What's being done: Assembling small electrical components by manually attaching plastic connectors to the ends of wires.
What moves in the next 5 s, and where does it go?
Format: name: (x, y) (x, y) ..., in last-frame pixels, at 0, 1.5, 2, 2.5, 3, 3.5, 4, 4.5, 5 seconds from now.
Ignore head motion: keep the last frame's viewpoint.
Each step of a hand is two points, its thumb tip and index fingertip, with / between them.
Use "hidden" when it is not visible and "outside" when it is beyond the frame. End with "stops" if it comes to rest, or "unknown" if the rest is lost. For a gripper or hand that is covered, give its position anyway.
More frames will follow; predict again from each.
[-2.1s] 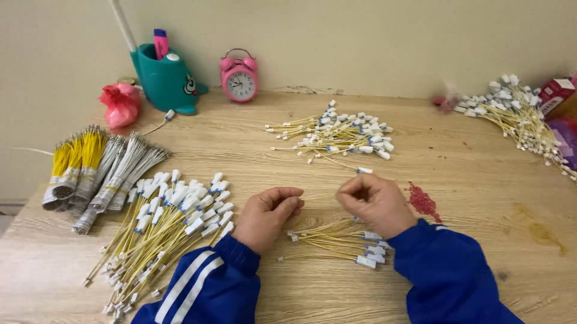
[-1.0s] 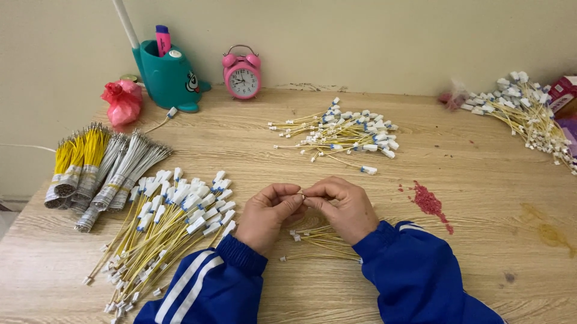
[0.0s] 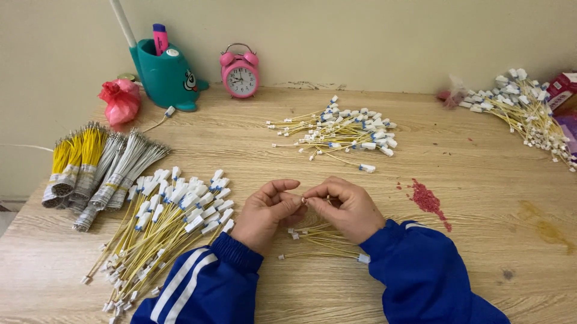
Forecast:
yellow wire with white connectors: hidden (333, 143) (312, 189) (320, 184) (324, 183) (323, 184) (324, 185) (315, 187) (313, 191)
left hand: (302, 199)/(297, 185) (302, 199)/(304, 207) (304, 196)/(303, 190) (288, 195)/(289, 197) (292, 194)/(291, 197) (292, 195)/(292, 197) (294, 196)/(293, 199) (292, 199)/(293, 196) (293, 193)/(293, 188)
right hand: (309, 200)/(306, 196) (338, 140)/(338, 140) (314, 186)/(313, 188) (335, 213)/(337, 216) (407, 184)/(400, 186) (396, 175)/(392, 173) (385, 177)/(389, 182) (327, 187)/(322, 176) (310, 198)/(306, 191)

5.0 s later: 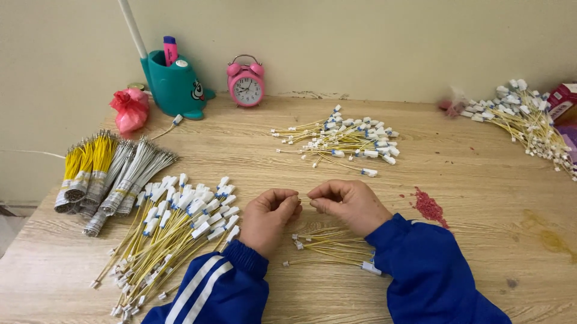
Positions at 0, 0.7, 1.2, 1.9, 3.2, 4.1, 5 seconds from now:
yellow wire with white connectors: (308, 152) (308, 152) (308, 152) (308, 152) (316, 150) (332, 189) (321, 195)
left hand: (298, 200)/(298, 195) (299, 199)/(294, 192) (301, 201)/(295, 192) (305, 205)/(299, 194) (300, 202)/(302, 192) (289, 195)/(296, 189) (286, 194)/(287, 196)
right hand: (314, 204)/(310, 198) (303, 200)/(303, 196) (305, 202)/(305, 198) (311, 208)/(307, 200) (338, 146)/(338, 145) (365, 193)/(361, 182) (425, 192)/(410, 188)

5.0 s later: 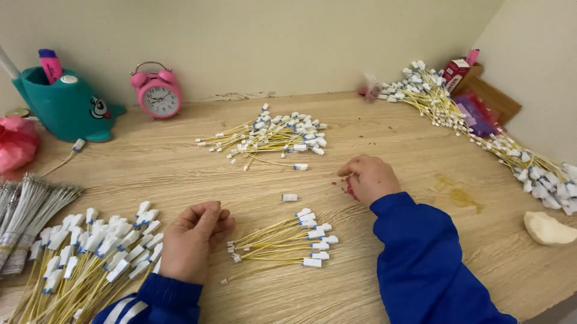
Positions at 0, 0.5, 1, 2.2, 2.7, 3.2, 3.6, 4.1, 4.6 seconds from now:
yellow wire with white connectors: (255, 199) (256, 197) (257, 197) (257, 198) (251, 205) (243, 210) (245, 210) (251, 211) hidden
left hand: (215, 207)/(217, 209) (218, 209)/(219, 210) (221, 210)/(221, 210) (230, 211)/(232, 205) (228, 209)/(232, 205) (228, 209)/(227, 205) (229, 210)/(226, 205) (230, 213)/(225, 201) (237, 216)/(235, 205)
right hand: (353, 176)/(340, 175) (344, 180)/(334, 180) (332, 181)/(331, 180) (266, 209)/(260, 199) (242, 211)/(239, 202) (235, 212)/(231, 209) (236, 214)/(235, 209) (240, 216)/(238, 212) (248, 186)/(249, 184)

